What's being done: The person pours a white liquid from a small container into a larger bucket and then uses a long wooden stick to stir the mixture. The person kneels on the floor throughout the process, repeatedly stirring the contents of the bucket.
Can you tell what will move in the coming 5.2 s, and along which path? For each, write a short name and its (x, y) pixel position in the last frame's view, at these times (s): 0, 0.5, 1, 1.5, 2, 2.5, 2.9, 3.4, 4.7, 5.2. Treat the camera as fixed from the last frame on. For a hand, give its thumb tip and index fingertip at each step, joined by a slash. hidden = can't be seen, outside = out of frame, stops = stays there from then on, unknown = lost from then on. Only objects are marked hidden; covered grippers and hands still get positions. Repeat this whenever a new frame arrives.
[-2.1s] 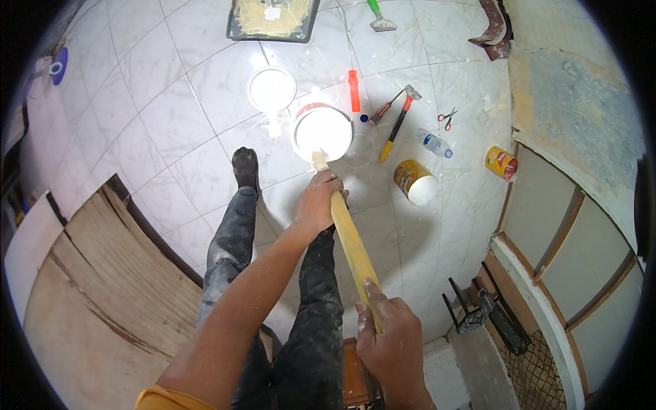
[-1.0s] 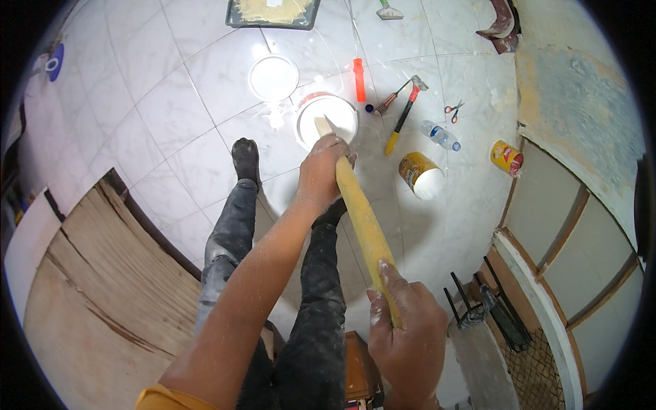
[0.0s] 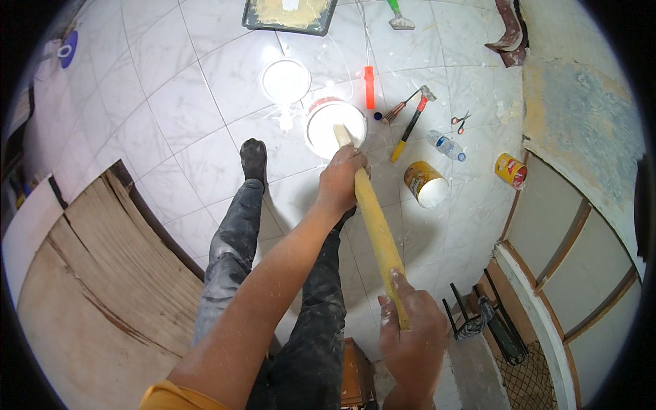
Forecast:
long wooden stick: (375, 222) (378, 219) (384, 235) (386, 212) (373, 231) (411, 208) (371, 220) (397, 222) (397, 211) (384, 196)
left hand: (367, 169)/(362, 166) (365, 166)/(363, 163) (374, 185)/(371, 182) (364, 155)/(362, 155) (359, 181)/(355, 177) (387, 164)/(385, 159) (353, 170)/(348, 169) (376, 185)/(375, 176) (381, 174)/(377, 169) (365, 153)/(360, 147)
right hand: (386, 302)/(401, 273) (392, 299)/(405, 269) (393, 309)/(405, 282) (404, 285)/(414, 254) (389, 301)/(395, 272) (434, 283)/(439, 257) (395, 287)/(401, 261) (421, 290)/(426, 262) (414, 277)/(421, 263) (409, 263)/(421, 244)

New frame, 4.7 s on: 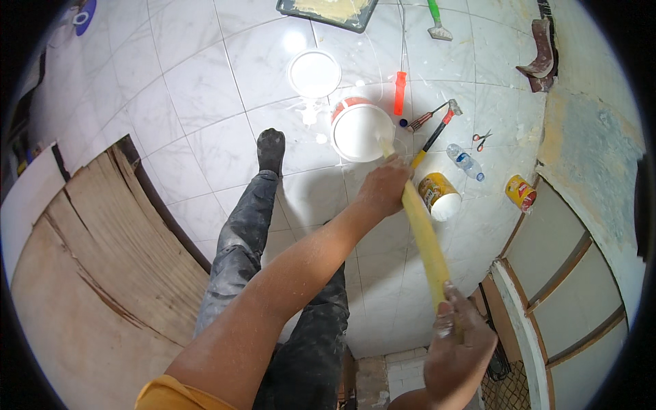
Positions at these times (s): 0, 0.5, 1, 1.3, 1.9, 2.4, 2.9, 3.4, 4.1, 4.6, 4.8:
long wooden stick: (423, 232) (415, 216) (375, 227) (404, 220) (397, 223) (382, 228) (448, 224) (442, 282) (388, 297) (377, 248) (376, 233)
left hand: (405, 187)/(402, 181) (393, 164)/(389, 157) (365, 186)/(365, 176) (391, 184)/(391, 177) (388, 174)/(389, 164) (369, 179)/(369, 171) (423, 178)/(421, 166) (424, 239)/(433, 221) (386, 293)/(392, 291) (379, 277)/(383, 274) (377, 264)/(392, 254)
right hand: (443, 307)/(447, 291) (441, 294)/(451, 275) (397, 320)/(404, 295) (418, 321)/(423, 299) (404, 317)/(416, 293) (393, 322)/(406, 294) (481, 305)/(486, 293) (473, 389)/(480, 375) (390, 406)/(402, 393) (374, 342)/(384, 338) (375, 317)/(384, 316)

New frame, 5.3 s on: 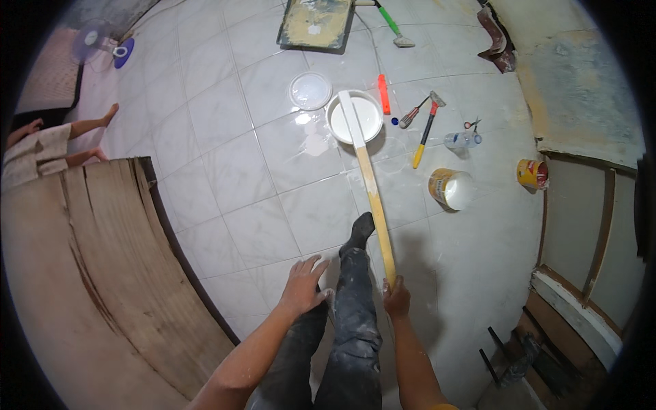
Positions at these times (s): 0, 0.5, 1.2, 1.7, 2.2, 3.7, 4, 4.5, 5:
long wooden stick: (371, 188) (371, 186) (381, 226) (388, 234) (386, 235) (374, 210) (382, 222) (392, 268) (377, 191)
left hand: (328, 292)/(326, 260) (336, 312)/(326, 292) (363, 306)/(352, 284) (352, 310)/(343, 289) (335, 316)/(326, 299) (340, 322)/(330, 307) (337, 321)/(327, 306) (321, 322)/(311, 307) (317, 325)/(308, 311)
right hand: (383, 281)/(393, 278) (377, 271)/(388, 271) (385, 314)/(397, 314) (396, 325)/(408, 325) (392, 309)/(393, 307) (383, 294)/(392, 290) (391, 314)/(399, 312) (397, 338)/(404, 334) (379, 278)/(387, 280)

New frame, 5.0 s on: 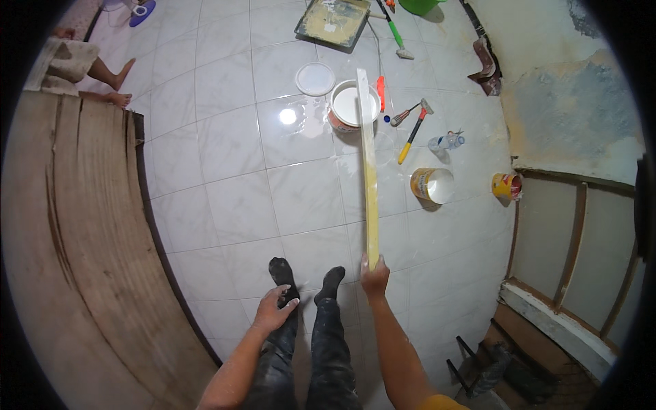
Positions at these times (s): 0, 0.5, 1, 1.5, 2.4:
long wooden stick: (370, 172) (356, 153) (367, 201) (390, 191) (366, 197)
left hand: (297, 301)/(287, 287) (294, 305)/(285, 295) (277, 302)/(267, 290) (279, 308)/(269, 299) (278, 302)/(270, 294)
right hand: (364, 258)/(371, 261) (351, 226)/(360, 231) (369, 283)/(381, 287) (381, 297)/(384, 297) (366, 269)/(370, 281)

